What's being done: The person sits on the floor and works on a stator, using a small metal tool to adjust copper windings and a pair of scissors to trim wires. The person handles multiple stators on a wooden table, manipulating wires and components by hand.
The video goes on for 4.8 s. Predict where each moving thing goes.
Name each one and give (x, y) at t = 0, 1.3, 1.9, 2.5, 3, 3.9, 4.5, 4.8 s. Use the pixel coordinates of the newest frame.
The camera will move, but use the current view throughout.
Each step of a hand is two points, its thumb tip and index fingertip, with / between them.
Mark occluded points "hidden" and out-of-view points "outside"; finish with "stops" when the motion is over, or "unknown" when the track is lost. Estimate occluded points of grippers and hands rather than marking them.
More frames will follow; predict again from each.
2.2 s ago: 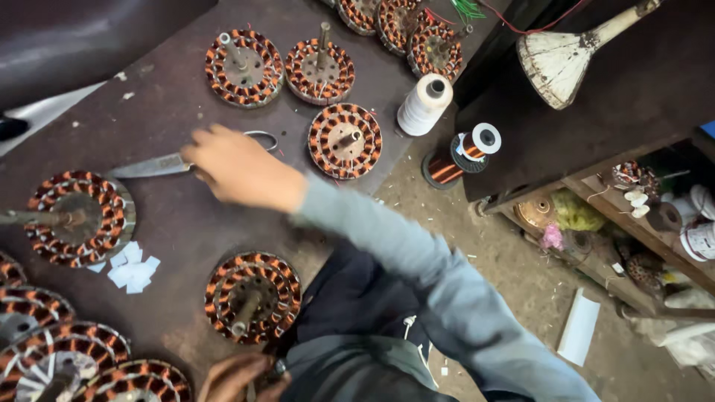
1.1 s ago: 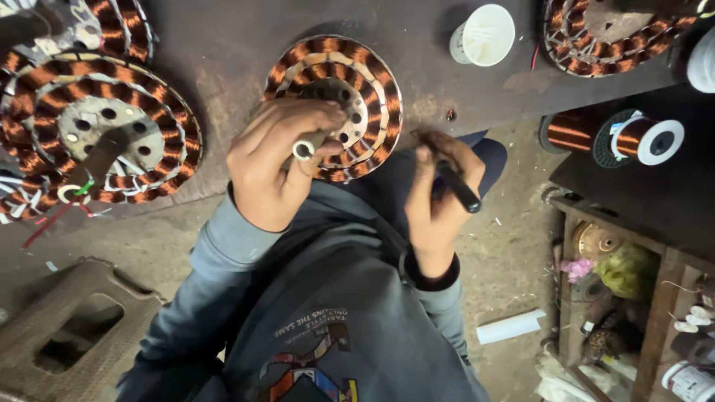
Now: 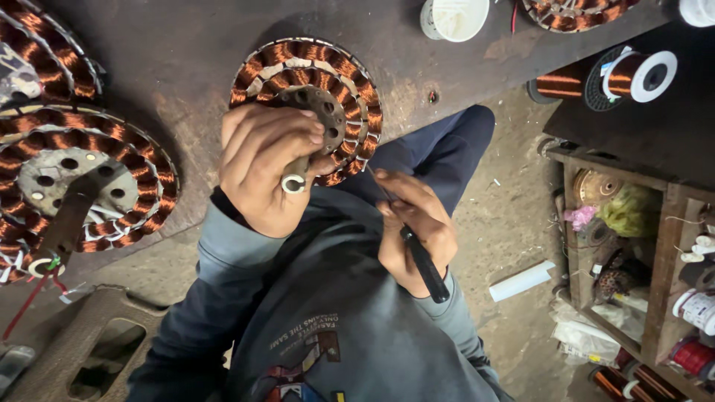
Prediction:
copper-wound stator with shaft: (306, 112) (298, 101) (287, 98) (303, 108) (305, 104) (303, 114) stops
black-handled metal tool: (413, 243) (389, 221) (418, 177) (463, 173) (391, 152) (402, 164) (393, 171) (385, 186)
left hand: (334, 153)/(308, 136) (336, 150)/(341, 122) (355, 120)/(338, 72) (353, 111)/(325, 66) (345, 102)/(316, 58) (299, 210)/(333, 192) (305, 200)/(328, 184) (306, 202)/(331, 185)
right hand: (382, 199)/(408, 208) (382, 162)/(384, 173) (382, 165)/(395, 162) (433, 172)/(433, 158) (361, 162)/(370, 149) (371, 182)/(368, 166) (367, 185)/(364, 169) (365, 194)/(368, 180)

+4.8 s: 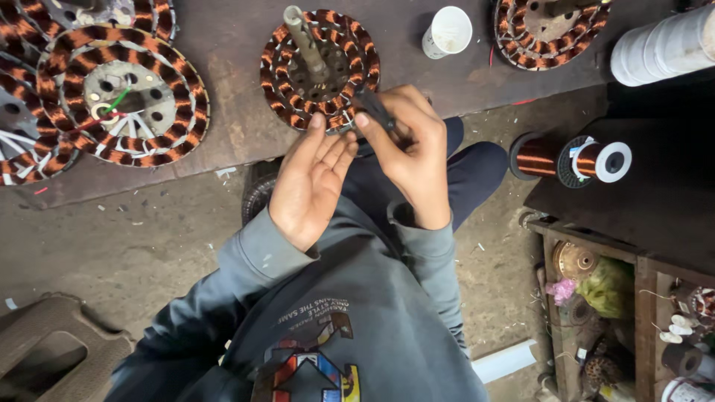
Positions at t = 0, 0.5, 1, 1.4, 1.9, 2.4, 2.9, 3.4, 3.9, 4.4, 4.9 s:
copper-wound stator with shaft: (320, 70) (321, 70) (329, 44) (329, 44) (285, 80) (300, 82) (290, 95) (297, 92) (300, 95) (281, 83) (291, 90)
black-handled metal tool: (377, 113) (373, 115) (418, 67) (404, 45) hidden hidden hidden hidden hidden hidden hidden
thin white insulating sleeve: hidden hidden hidden hidden hidden hidden hidden hidden hidden (414, 115) (489, 110)
left hand: (315, 121)/(335, 116) (313, 122)/(335, 116) (322, 119)/(334, 111) (317, 138)/(324, 125) (273, 137)/(273, 116) (312, 154)/(313, 139) (328, 164)/(335, 150) (333, 163)/(342, 148) (333, 163)/(344, 145) (323, 147)/(326, 132) (330, 151)/(331, 135)
right hand: (361, 118)/(365, 106) (354, 119)/(360, 108) (400, 82)/(408, 64) (402, 58)/(405, 7) (437, 46)/(435, 13) (437, 37)/(429, 8) (434, 46)/(428, 24) (443, 47)/(432, 19) (427, 35)/(430, 8) (404, 114)/(426, 111) (479, 117)/(511, 105)

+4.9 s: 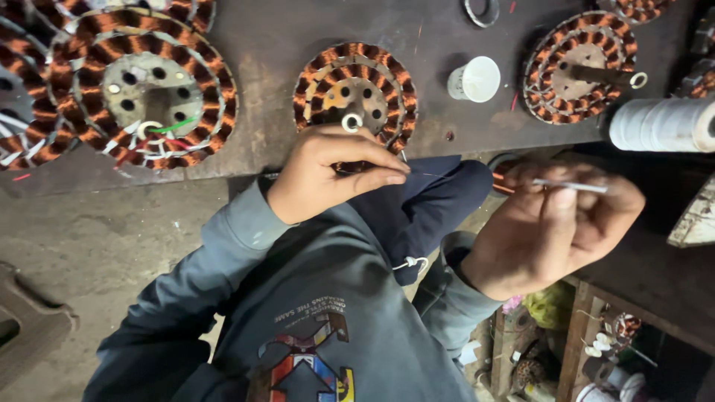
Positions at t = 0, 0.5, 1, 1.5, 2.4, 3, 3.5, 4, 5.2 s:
thin white insulating sleeve: (570, 185) (536, 155) (531, 158) (529, 161) (517, 161) (523, 133) (512, 141) (494, 159) (505, 136)
right hand: (561, 191)/(590, 186) (540, 162)/(556, 160) (537, 163)/(547, 162) (535, 164)/(547, 164) (522, 169)/(546, 149) (534, 140)/(552, 120) (518, 147)/(539, 131) (500, 163)/(532, 153) (518, 144)/(531, 125)

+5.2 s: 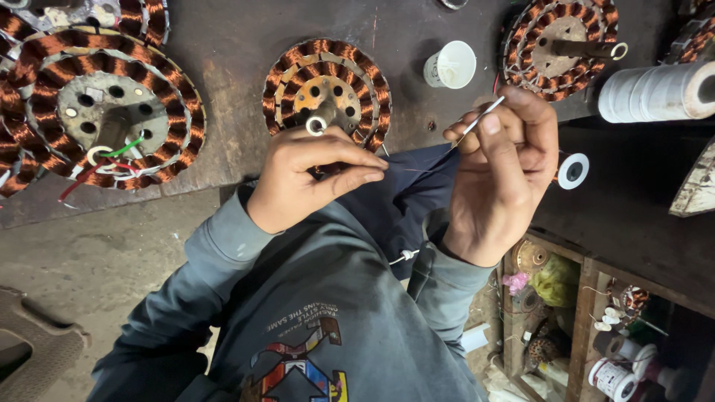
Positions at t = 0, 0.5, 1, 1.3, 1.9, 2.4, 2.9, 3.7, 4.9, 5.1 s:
thin white insulating sleeve: (483, 115) (482, 114) (483, 111) (482, 115) (480, 130) (473, 142) (470, 155) (465, 156) (457, 163) (457, 154)
right hand: (496, 123)/(509, 100) (495, 120)/(508, 98) (497, 118)/(507, 96) (498, 120)/(507, 96) (484, 139)/(531, 97) (469, 157)/(478, 139) (465, 160)/(471, 157) (444, 152)/(465, 159) (436, 163)/(461, 160) (435, 168)/(458, 153)

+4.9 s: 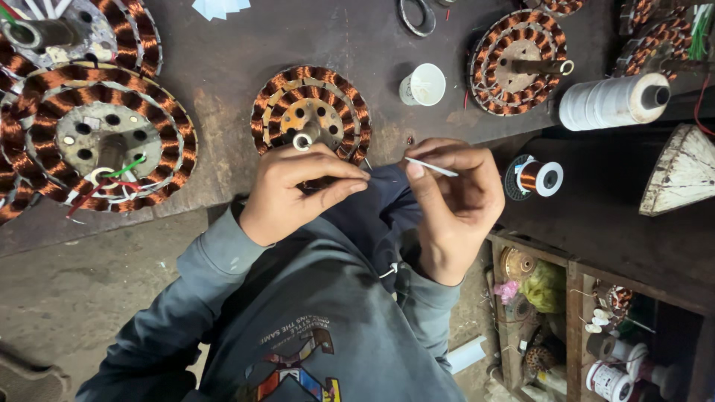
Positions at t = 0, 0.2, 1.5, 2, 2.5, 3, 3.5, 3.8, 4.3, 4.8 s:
copper-wound stator with shaft: (311, 121) (311, 122) (319, 123) (327, 126) (326, 126) (330, 124) (334, 117) (332, 115) (330, 108) (319, 93)
thin white insulating sleeve: (431, 166) (431, 158) (455, 189) (471, 185) (469, 190) (461, 179) (485, 183) (472, 178) (438, 172) (398, 181)
left hand: (359, 187)/(360, 174) (359, 188)/(361, 175) (363, 186)/(366, 175) (371, 193)/(372, 178) (375, 191)/(377, 177) (377, 192)/(379, 177) (414, 184)/(412, 169) (409, 165)/(405, 156) (410, 165)/(410, 154) (377, 172)/(380, 158)
right hand: (412, 167)/(434, 163) (412, 172)/(432, 157) (434, 189)/(446, 183) (449, 184)/(452, 186) (451, 191)/(458, 188) (443, 185)/(449, 182) (461, 187)/(464, 181) (456, 182)/(460, 177) (422, 176)/(428, 174) (382, 185)/(389, 184)

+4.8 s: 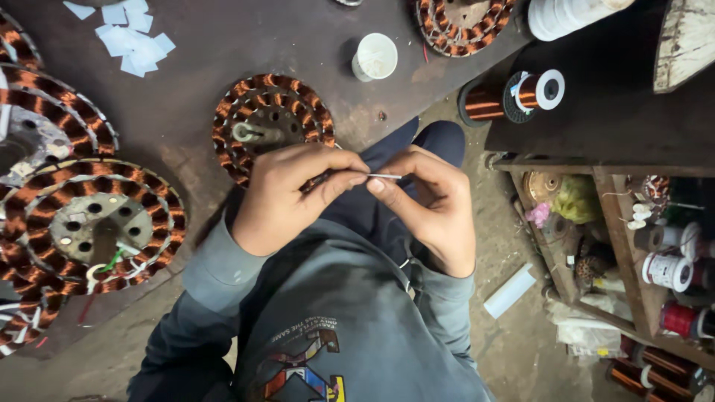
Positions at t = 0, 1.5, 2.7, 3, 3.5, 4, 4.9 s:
copper-wound stator with shaft: (274, 130) (232, 170) (277, 139) (275, 141) (268, 141) (260, 140) (258, 142)
thin white insulating sleeve: (384, 175) hidden (312, 168) (319, 165) (313, 164) (313, 161) (306, 156)
left hand: (359, 178)/(357, 163) (254, 196)/(248, 185) (306, 249)/(301, 238) (295, 207)/(289, 194) (287, 202)/(282, 188) (294, 223)/(283, 217) (298, 215)/(298, 207)
right hand: (371, 186)/(378, 181) (289, 257)/(296, 227) (314, 187)/(318, 178) (324, 181)/(330, 169) (320, 174)/(323, 164) (316, 162)/(320, 149) (310, 159)/(314, 143)

